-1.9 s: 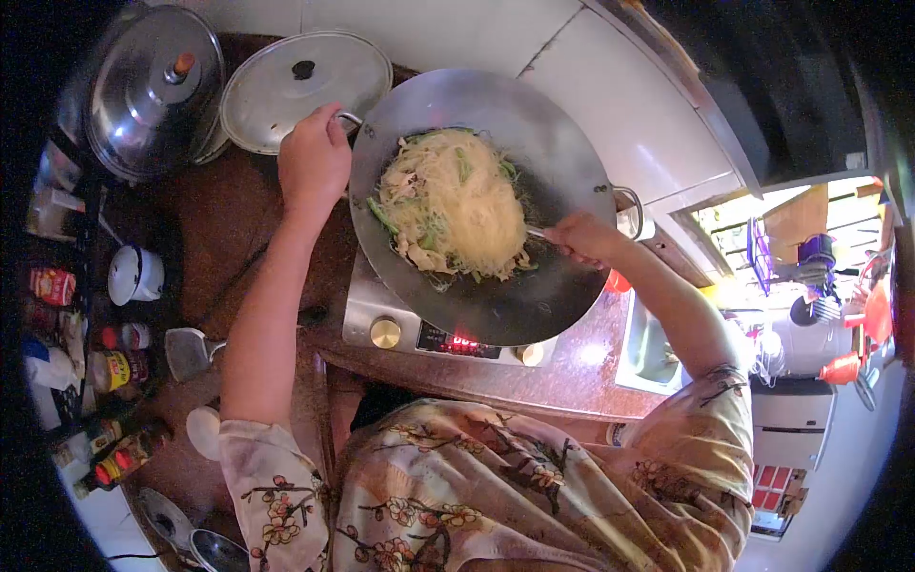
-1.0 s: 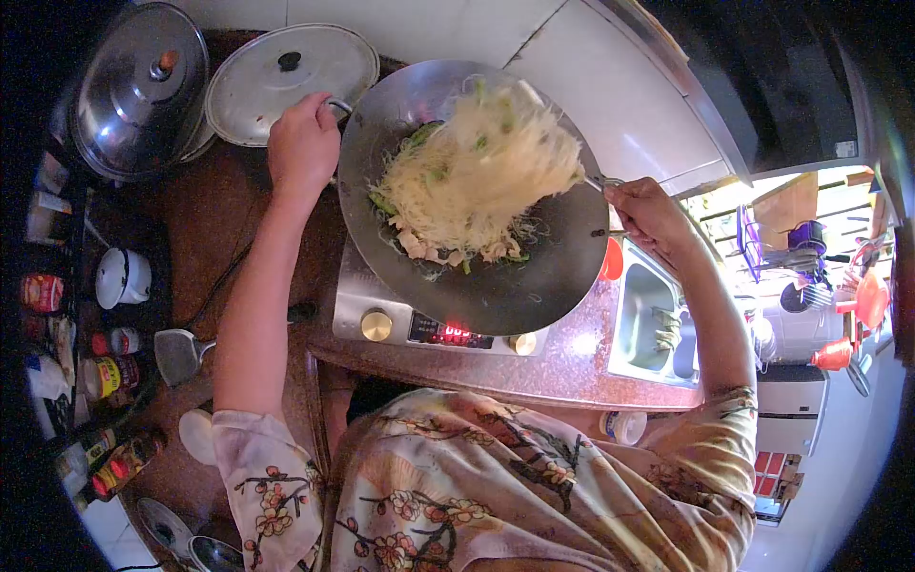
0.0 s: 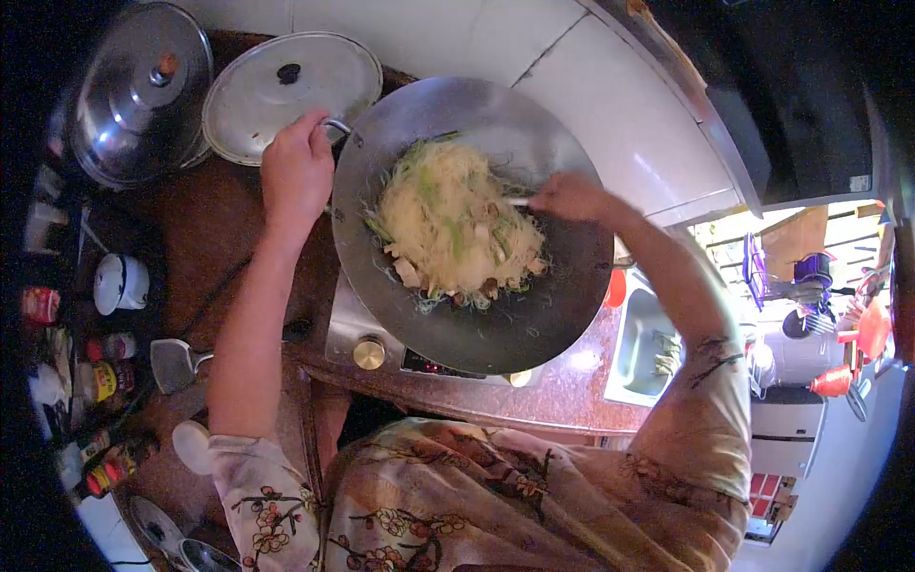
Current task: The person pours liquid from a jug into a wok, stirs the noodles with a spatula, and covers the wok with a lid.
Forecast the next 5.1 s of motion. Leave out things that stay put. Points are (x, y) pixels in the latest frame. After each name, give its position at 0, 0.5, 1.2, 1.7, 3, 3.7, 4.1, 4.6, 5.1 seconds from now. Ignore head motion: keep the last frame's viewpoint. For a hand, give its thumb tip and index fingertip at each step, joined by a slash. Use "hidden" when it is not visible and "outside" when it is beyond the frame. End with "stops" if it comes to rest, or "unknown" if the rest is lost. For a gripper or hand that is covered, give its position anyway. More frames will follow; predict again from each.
metal spatula with dark brown handle: (523, 202) (602, 205) (635, 258) (542, 252) (640, 233) (567, 254) (586, 250) (635, 240) (530, 238)
right hand: (536, 211)/(551, 207) (620, 209)/(632, 225) (655, 259)/(688, 261) (552, 257)/(578, 276) (658, 236)/(681, 236) (580, 257)/(604, 284) (600, 256)/(626, 281) (649, 244)/(673, 247) (537, 241)/(567, 262)

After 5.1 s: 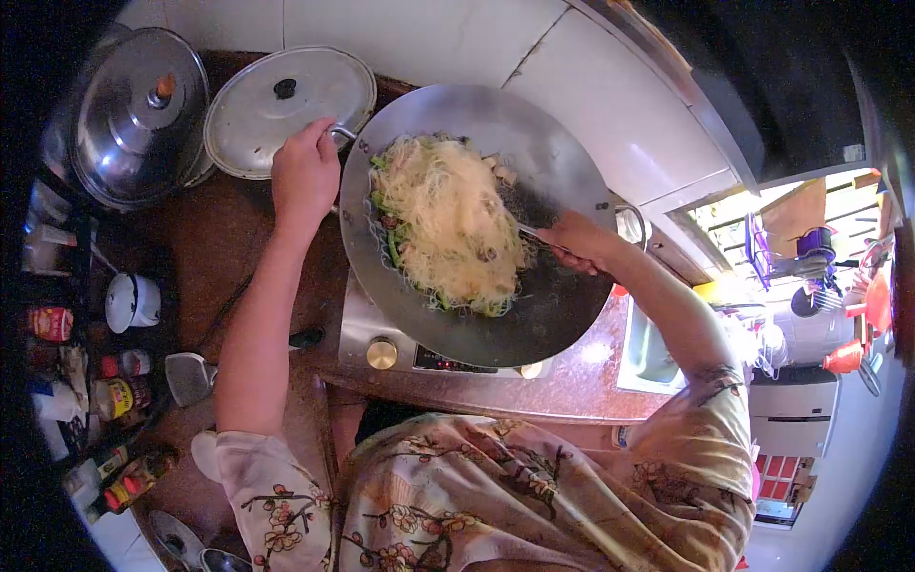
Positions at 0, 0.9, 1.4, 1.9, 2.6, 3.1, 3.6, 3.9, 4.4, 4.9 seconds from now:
metal spatula with dark brown handle: (530, 232) (634, 196) (582, 182) (609, 244) (626, 280) (612, 267) (598, 256) (602, 256) (598, 256) (629, 334)
left hand: (327, 134)/(331, 121) (326, 135)/(327, 123) (327, 132)/(328, 120) (327, 132)/(328, 118) (327, 133)/(327, 122) (327, 130)/(328, 118) (332, 127)/(335, 116) (331, 127)/(333, 118) (332, 127)/(333, 119) (318, 170)/(320, 157)
right hand: (538, 234)/(568, 253) (653, 196)/(670, 187) (585, 183)/(608, 178) (661, 291)/(624, 249) (680, 322)/(651, 286) (661, 307)/(636, 264) (643, 304)/(618, 259) (649, 305)/(630, 259) (641, 306)/(623, 258) (680, 391)/(659, 339)

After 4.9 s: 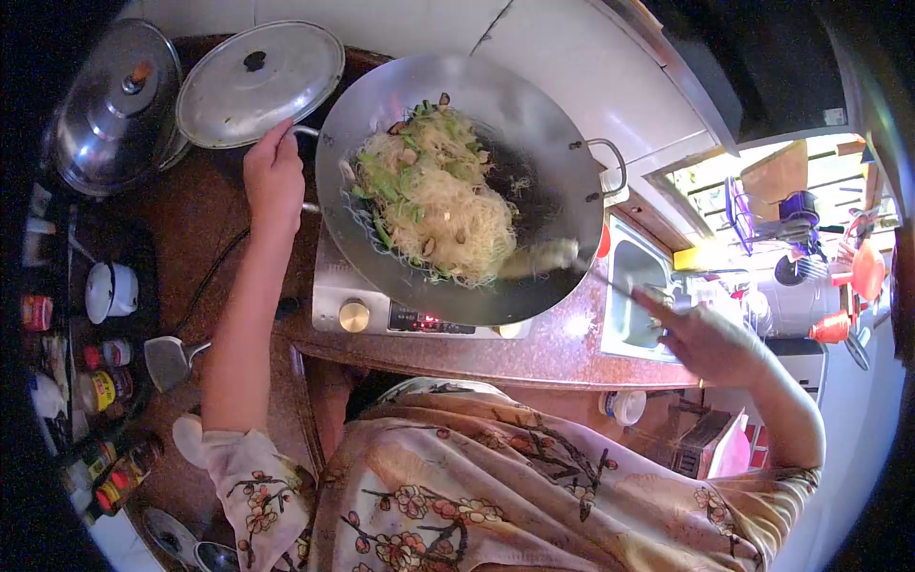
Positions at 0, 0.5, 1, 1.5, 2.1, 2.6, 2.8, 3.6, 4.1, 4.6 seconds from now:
steel wok with two loop handles: (459, 189) (459, 190) (456, 189) (438, 189) (441, 186) (442, 191) (439, 194) (435, 191) (442, 186) (451, 190)
metal spatula with dark brown handle: (609, 283) (546, 199) (534, 187) (504, 216) (503, 242) (506, 247) (502, 233) (515, 245) (541, 230) (573, 195)
left hand: (288, 134)/(290, 123) (292, 147)/(299, 133) (290, 158)/(295, 142) (297, 213)/(286, 181) (340, 262)/(316, 225) (351, 271)/(330, 232) stops
right hand: (666, 342)/(641, 287) (586, 247)/(567, 197) (586, 240)/(563, 192) (553, 273)/(533, 219) (553, 298)/(534, 246) (548, 310)/(528, 259) (557, 287)/(534, 231) (573, 302)/(549, 245) (590, 288)/(568, 234) (629, 242)/(603, 200)

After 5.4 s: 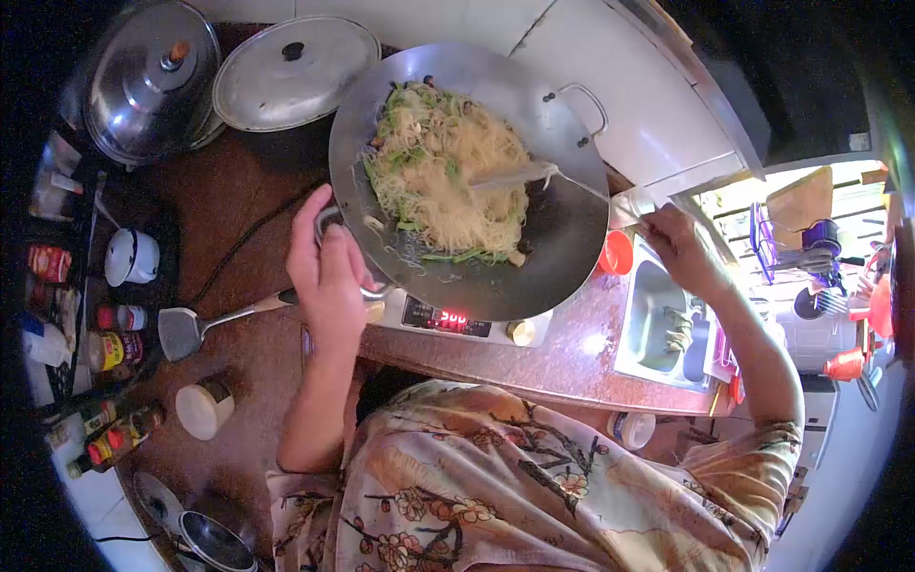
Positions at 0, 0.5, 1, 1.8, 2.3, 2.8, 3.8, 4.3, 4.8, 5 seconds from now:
steel wok with two loop handles: (469, 182) (455, 169) (456, 165) (465, 174) (455, 172) (440, 165) (457, 172) (468, 179) (480, 180) (481, 183)
metal spatula with dark brown handle: (596, 194) (577, 151) (611, 107) (602, 137) (589, 126) (636, 121) (533, 46) (560, 127) (598, 224) (591, 178)
left hand: (337, 228)/(329, 191) (319, 201)/(323, 168) (320, 199)/(319, 165) (320, 201)/(323, 168) (321, 200)/(320, 164) (324, 204)/(323, 166) (324, 194)/(324, 160) stops
right hand: (653, 241)/(649, 228) (606, 147)/(620, 152) (637, 112)/(650, 115) (647, 150)/(658, 146) (618, 133)/(626, 131) (669, 123)/(673, 123) (563, 45)/(582, 40) (605, 117)/(619, 104) (645, 234)/(650, 228) (635, 196)/(638, 189)

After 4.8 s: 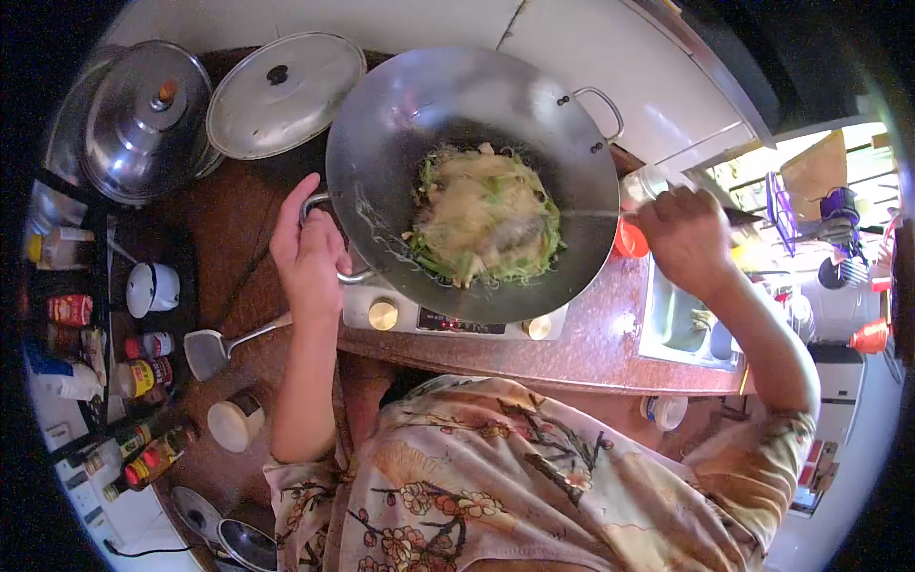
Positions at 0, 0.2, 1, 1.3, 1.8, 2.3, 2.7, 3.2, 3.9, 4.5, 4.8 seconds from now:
metal spatula with dark brown handle: (600, 214) (590, 166) (558, 171) (575, 248) (543, 216) (594, 240) (603, 213) (559, 109) (566, 207) (519, 92) (514, 189)
right hand: (650, 221)/(656, 214) (638, 180)/(641, 173) (606, 232)/(589, 179) (639, 296)/(612, 244) (610, 272)/(580, 227) (613, 324)/(618, 271) (634, 289)/(624, 241) (583, 133)/(572, 126) (646, 204)/(599, 187) (560, 132)/(551, 129) (591, 213)/(562, 186)

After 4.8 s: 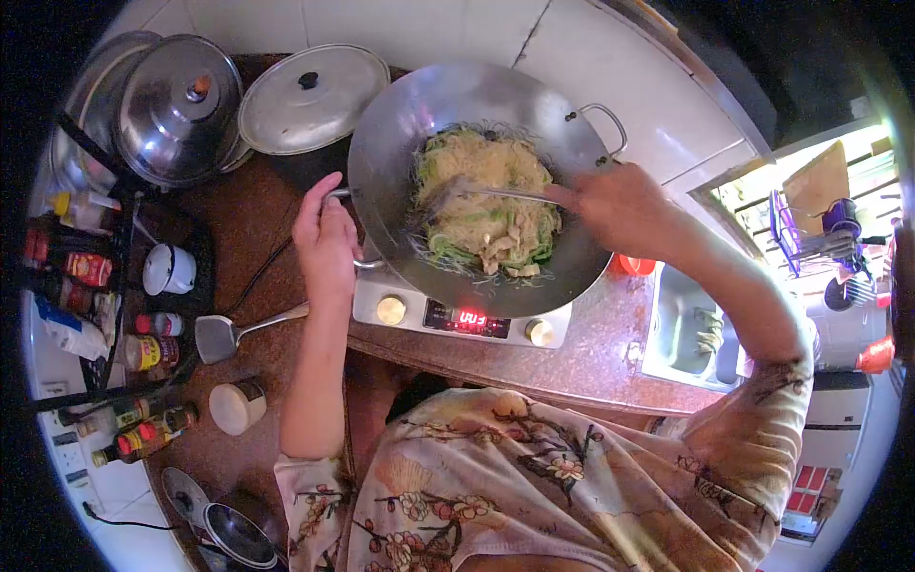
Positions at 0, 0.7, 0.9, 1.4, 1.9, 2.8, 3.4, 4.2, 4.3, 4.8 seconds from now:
left hand: (334, 199)/(342, 179) (292, 233)/(278, 206) (271, 229)/(255, 201) (251, 207)/(243, 189) (290, 195)/(288, 178) (197, 89)/(196, 76) (298, 252)/(292, 235) (384, 320)/(363, 296) (325, 295)/(304, 274) (185, 106)/(183, 84)
right hand: (591, 216)/(564, 192) (592, 160)/(598, 113) unknown

